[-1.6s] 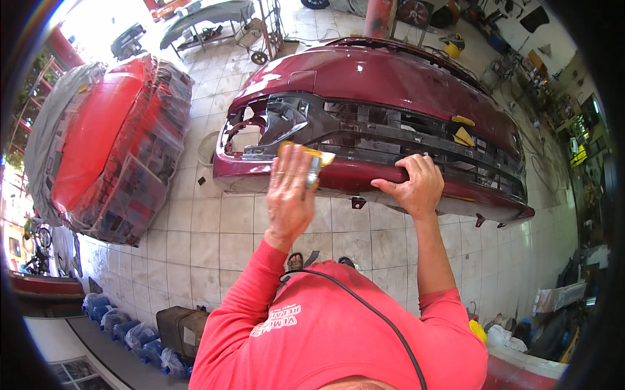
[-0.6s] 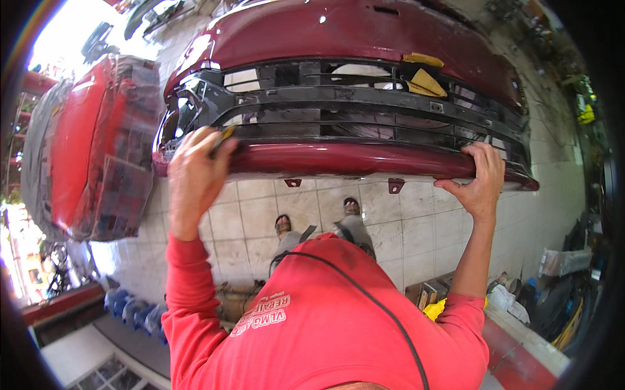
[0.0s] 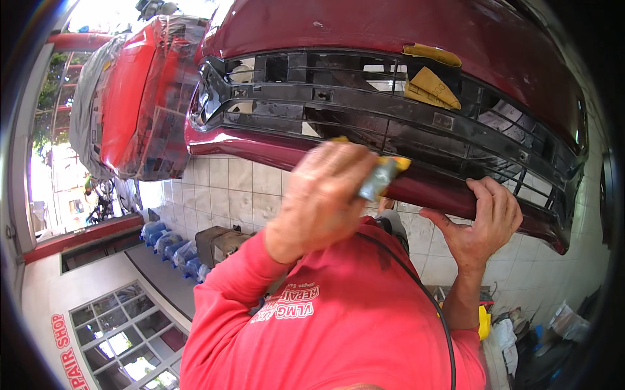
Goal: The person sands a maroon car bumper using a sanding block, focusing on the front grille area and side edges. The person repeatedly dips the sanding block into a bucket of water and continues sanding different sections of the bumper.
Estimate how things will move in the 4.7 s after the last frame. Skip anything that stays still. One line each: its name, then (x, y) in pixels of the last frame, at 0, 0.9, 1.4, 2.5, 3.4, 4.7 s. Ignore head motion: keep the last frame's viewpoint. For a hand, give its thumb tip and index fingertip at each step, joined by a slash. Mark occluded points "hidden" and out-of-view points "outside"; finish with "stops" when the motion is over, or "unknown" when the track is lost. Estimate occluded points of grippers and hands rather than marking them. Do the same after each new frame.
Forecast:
yellow and grey sandpaper sanding block: (376, 174) (172, 166) (180, 193) (195, 90) (230, 105) (237, 61)
black rubber block: hidden hidden (245, 84) (245, 84) (245, 84) (245, 57)
left hand: (347, 171)/(352, 152) (151, 178)/(162, 155) (169, 199)/(176, 189) (190, 88)/(195, 86) (230, 102)/(232, 102) (242, 60)/(244, 55)
right hand: (426, 210)/(475, 182) (347, 184)/(372, 136) (242, 125)/(266, 113) (303, 138)/(320, 142) (255, 170)/(271, 211) (189, 155)/(232, 159)

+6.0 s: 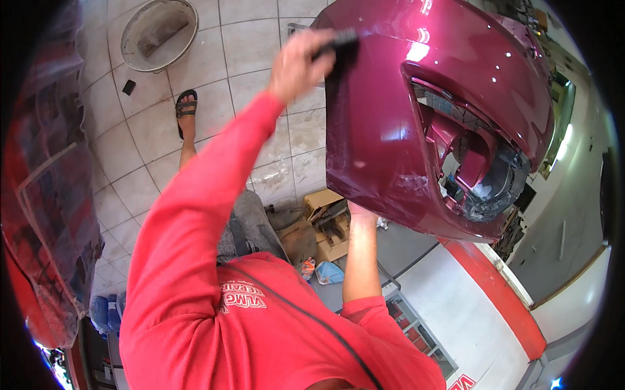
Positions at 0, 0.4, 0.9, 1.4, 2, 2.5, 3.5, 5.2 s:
yellow and grey sandpaper sanding block: hidden hidden hidden (157, 152) hidden hidden (390, 4) (170, 63)
black rubber block: (337, 44) (338, 109) (406, 162) (155, 126) (520, 100) (512, 91) outside hidden
left hand: (329, 62)/(335, 41) (324, 119)/(336, 97) (383, 175)/(404, 154) (162, 116)/(158, 108) (528, 93)/(534, 106) (525, 74)/(530, 101) (449, 3)/outside (161, 23)/(165, 33)
right hand: (389, 174)/(377, 154) (387, 174)/(372, 156) (390, 172)/(377, 145) (407, 181)/(390, 154) (396, 172)/(391, 154) (395, 181)/(393, 164) (399, 183)/(398, 170) (319, 177)/(308, 176)

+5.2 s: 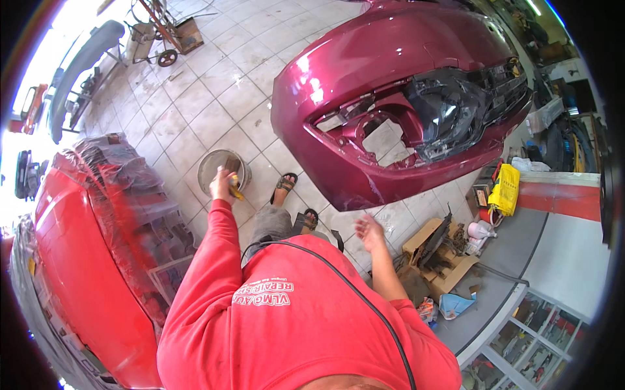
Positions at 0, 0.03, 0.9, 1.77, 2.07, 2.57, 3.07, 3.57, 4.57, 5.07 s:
yellow and grey sandpaper sanding block: (234, 185) (239, 186) (218, 177) (401, 69) (457, 49) (447, 47) (229, 16) (232, 32) (222, 52) (210, 92)
left hand: (216, 167)/(223, 170) (226, 166)/(232, 169) (205, 155)/(214, 146) (196, 131)/(197, 130) (204, 112)/(206, 110) (187, 101)/(191, 102) (215, 16)/(227, 33) (235, 32)/(248, 30) (233, 51)/(234, 58) (238, 95)/(239, 96)
right hand: (368, 213)/(361, 217) (359, 215)/(353, 219) (219, 156)/(209, 167) (461, 32)/(467, 30) (466, 32)/(467, 41) (458, 35)/(462, 40) (217, 16)/outside (232, 35)/(250, 33) (225, 54)/(243, 61) (207, 97)/(214, 105)

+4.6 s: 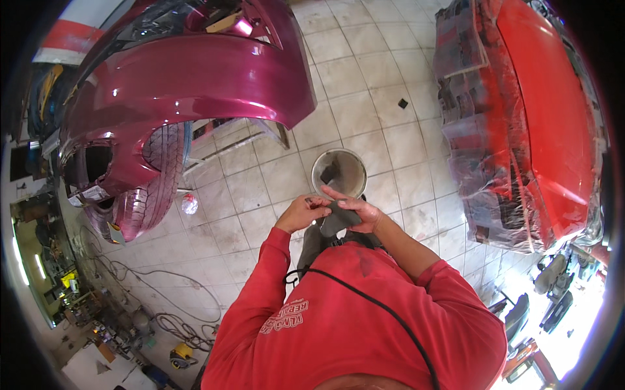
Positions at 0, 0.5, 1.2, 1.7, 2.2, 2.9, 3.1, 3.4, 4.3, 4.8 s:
yellow and grey sandpaper sanding block: (341, 216) (371, 204) (353, 185) (244, 83) (242, 85) (284, 82) (251, 79) (216, 76) (231, 89) (274, 104)
left hand: (327, 212)/(331, 205) (343, 198)/(342, 198) (360, 192)/(358, 198) (185, 115)/(204, 102) (169, 97)/(194, 86) (170, 101)/(195, 92) (177, 103)/(199, 94) (182, 102)/(207, 90) (162, 106)/(189, 97) (158, 108)/(186, 97)
right hand: (339, 202)/(321, 193) (376, 199)/(372, 191) (357, 180)/(355, 174) (223, 101)/(235, 78) (228, 99)/(239, 77) (260, 78)/(272, 66) (241, 88)/(248, 72) (212, 89)/(219, 68) (218, 103)/(227, 81) (260, 108)/(270, 96)

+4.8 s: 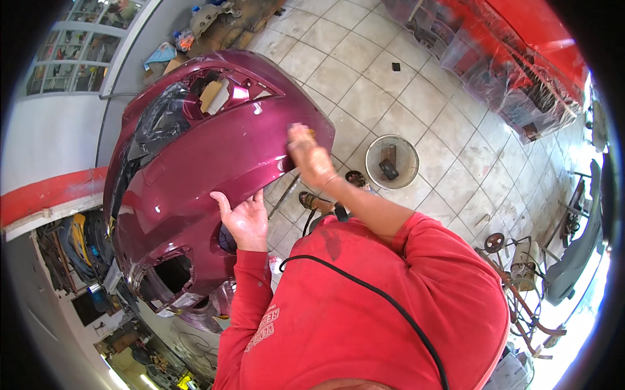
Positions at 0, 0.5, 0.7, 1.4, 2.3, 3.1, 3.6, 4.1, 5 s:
yellow and grey sandpaper sanding block: (303, 136) (309, 127) (251, 143) (291, 119) (229, 161) (305, 139) (251, 153) (244, 128) (284, 113)
left hand: (208, 196)/(226, 173) (211, 194)/(229, 172) (210, 197)/(230, 174) (209, 199)/(227, 174) (208, 202)/(230, 178) (207, 206)/(225, 179) (208, 209)/(227, 183) stops
right hand: (294, 146)/(294, 132) (293, 130)/(297, 118) (243, 172)/(238, 148) (267, 145)/(270, 125) (234, 184)/(225, 160) (292, 158)/(292, 140) (248, 179)/(243, 155) (247, 153)/(240, 129) (268, 126)/(279, 105)

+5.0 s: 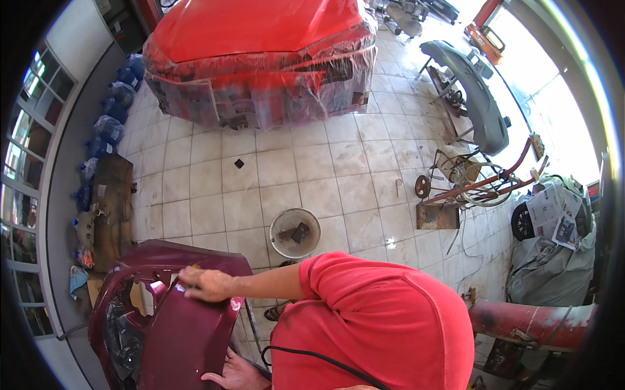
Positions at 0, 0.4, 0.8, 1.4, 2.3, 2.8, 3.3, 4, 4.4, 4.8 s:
yellow and grey sandpaper sanding block: (189, 274) (180, 299) (186, 284) (203, 269) (212, 277) (242, 277) (241, 281) (257, 280) (198, 326) (191, 352)
left hand: (200, 377)/(193, 352) (202, 380)/(200, 350) (208, 385)/(200, 359) (205, 387)/(199, 360) (206, 379)/(199, 355) (206, 379)/(199, 352) (207, 381)/(200, 354) outside/(200, 362) outside/(200, 362) (205, 382)/(204, 354)
right hand: (187, 292)/(182, 271) (188, 321)/(175, 309) (191, 301)/(181, 286) (197, 288)/(192, 274) (210, 299)/(199, 285) (238, 283)/(234, 270) (235, 294)/(228, 277) (248, 277)/(245, 269) (217, 339)/(198, 325) (215, 367)/(193, 357)

